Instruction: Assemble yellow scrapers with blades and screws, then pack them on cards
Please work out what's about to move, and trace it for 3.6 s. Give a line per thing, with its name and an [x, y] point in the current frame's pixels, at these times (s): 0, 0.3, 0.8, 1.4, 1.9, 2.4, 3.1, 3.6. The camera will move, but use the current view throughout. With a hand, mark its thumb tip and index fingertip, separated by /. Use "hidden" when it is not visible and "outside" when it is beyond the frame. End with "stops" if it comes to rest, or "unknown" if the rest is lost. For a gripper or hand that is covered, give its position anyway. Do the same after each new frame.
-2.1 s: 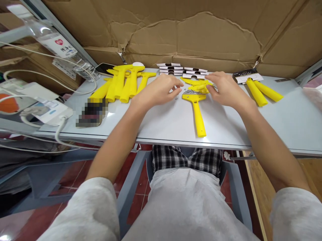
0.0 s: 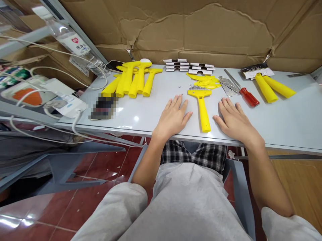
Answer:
yellow scraper: [203, 108] [203, 108] [203, 108] [203, 108] [203, 108] [202, 109] [186, 112] [190, 107]
left hand: [190, 112]/[186, 101] [190, 112]/[186, 101] [185, 104]/[184, 103] [174, 85]/[184, 86] [177, 85]/[184, 85] [208, 108]/[207, 100] [189, 112]/[192, 114] [191, 106]/[193, 96]
right hand: [214, 116]/[218, 103] [214, 116]/[218, 103] [216, 113]/[217, 108] [217, 81]/[210, 80] [221, 82]/[213, 83] [211, 87]/[205, 86] [213, 85]/[207, 83] [215, 84]/[208, 81]

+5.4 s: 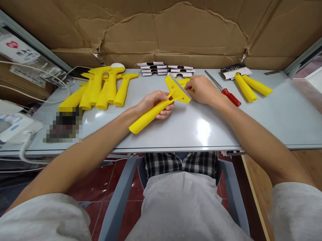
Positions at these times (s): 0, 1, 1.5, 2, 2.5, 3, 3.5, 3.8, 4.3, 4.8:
small metal screw: hidden hidden hidden hidden hidden hidden hidden hidden [190, 83] [182, 97]
left hand: [174, 96]/[168, 102] [169, 90]/[166, 97] [168, 95]/[165, 99] [168, 83]/[164, 96] [168, 84]/[164, 96] [169, 87]/[164, 97] [170, 90]/[165, 99] stops
right hand: [189, 89]/[185, 92] [197, 90]/[192, 91] [199, 92]/[194, 93] unknown

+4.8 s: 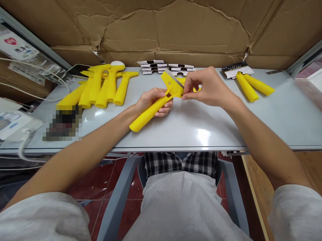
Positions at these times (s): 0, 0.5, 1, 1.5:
right hand: [179, 99]/[187, 94] [182, 98]/[184, 96] [177, 100]/[186, 90] [181, 85]/[195, 81]

